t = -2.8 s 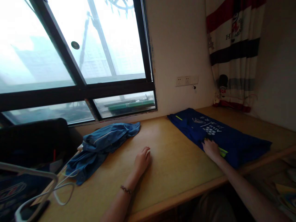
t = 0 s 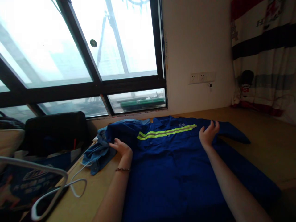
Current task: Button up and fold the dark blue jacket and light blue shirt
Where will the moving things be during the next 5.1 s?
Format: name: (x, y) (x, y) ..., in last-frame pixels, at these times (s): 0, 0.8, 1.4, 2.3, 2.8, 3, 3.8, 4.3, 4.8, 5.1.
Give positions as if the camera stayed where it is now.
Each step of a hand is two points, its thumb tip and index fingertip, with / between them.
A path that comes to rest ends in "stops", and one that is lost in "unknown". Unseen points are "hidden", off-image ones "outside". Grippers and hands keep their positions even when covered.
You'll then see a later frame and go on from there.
left hand: (122, 138)/(116, 138) (168, 142)/(166, 144) (167, 139)/(166, 141) (169, 141)/(170, 140) (172, 147)/(172, 139) (172, 147)/(172, 140) (176, 151)/(173, 144) (170, 147)/(168, 141) (165, 140)/(165, 139) (168, 148)/(168, 149)
right hand: (203, 127)/(209, 121) (174, 142)/(171, 143) (167, 140)/(169, 142) (171, 139)/(171, 141) (170, 136)/(172, 140) (171, 136)/(173, 140) (175, 135)/(177, 135) (177, 132)/(178, 131) (173, 145)/(169, 144) (171, 146)/(169, 145)

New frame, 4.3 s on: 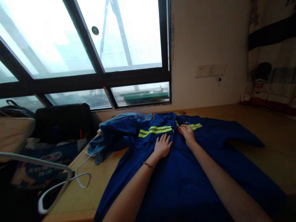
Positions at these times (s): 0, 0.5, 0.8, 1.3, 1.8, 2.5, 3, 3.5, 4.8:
left hand: (172, 143)/(171, 136) (167, 135)/(168, 134) (170, 144)/(170, 144) (171, 145)/(170, 142) (173, 144)/(172, 144) (178, 151)/(175, 141) (180, 154)/(176, 141) (181, 155)/(178, 140) (172, 142)/(168, 143)
right hand: (180, 128)/(181, 126) (176, 140)/(172, 139) (174, 142)/(172, 140) (173, 140)/(172, 140) (172, 140)/(172, 140) (173, 138)/(174, 137) (174, 135)/(178, 138) (177, 134)/(179, 137) (178, 141)/(173, 138)

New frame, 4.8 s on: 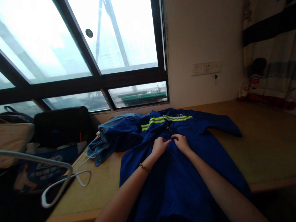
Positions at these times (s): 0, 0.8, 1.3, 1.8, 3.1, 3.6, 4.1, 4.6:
dark blue jacket with reflective stripes: (175, 154) (173, 156) (173, 156) (173, 155) (175, 154) (172, 149) stops
left hand: (170, 141)/(166, 142) (171, 145)/(169, 146) (170, 144)/(170, 145) (179, 153)/(175, 142) (171, 148)/(170, 139) (164, 138)/(167, 136) (167, 144)/(167, 141) (168, 143)/(168, 143)
right hand: (175, 139)/(170, 137) (169, 143)/(170, 142) (170, 141)/(171, 141) unknown

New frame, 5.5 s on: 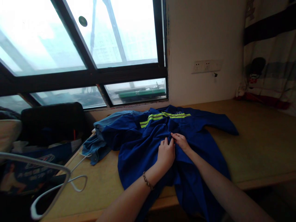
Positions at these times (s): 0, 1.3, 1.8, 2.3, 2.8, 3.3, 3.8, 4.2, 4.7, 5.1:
left hand: (174, 145)/(174, 138) (180, 147)/(178, 143) (170, 141)/(167, 140) (171, 142)/(168, 140) (170, 141)/(171, 142) (172, 142)/(174, 136) (173, 146)/(177, 144) (175, 146)/(178, 143) (162, 141)/(150, 126) (171, 140)/(155, 127)

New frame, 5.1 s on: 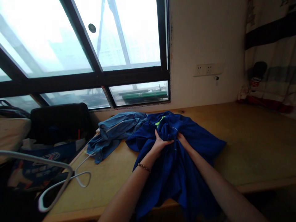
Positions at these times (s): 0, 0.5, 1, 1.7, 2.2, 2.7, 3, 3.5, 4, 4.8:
dark blue jacket with reflective stripes: (175, 151) (148, 113) (121, 128) stops
left hand: (173, 141)/(157, 128) (145, 105)/(140, 97) (133, 134)/(127, 127) (170, 148)/(172, 150) (171, 148)/(174, 147) (170, 147)/(173, 149) (170, 147)/(172, 149) (170, 147)/(172, 149) (170, 147)/(172, 149) (147, 131)/(148, 123)
right hand: (174, 135)/(172, 135) (168, 110)/(163, 107) (184, 135)/(182, 136) (173, 149)/(176, 152) (174, 147)/(176, 151) (173, 147)/(177, 151) stops

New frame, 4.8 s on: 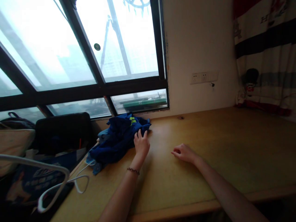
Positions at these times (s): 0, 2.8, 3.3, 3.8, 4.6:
dark blue jacket with reflective stripes: (122, 137) (184, 167) stops
right hand: (173, 153)/(175, 156) (189, 216)/(179, 202) (167, 167)/(171, 152) (168, 188)/(167, 170) (173, 195)/(170, 176)

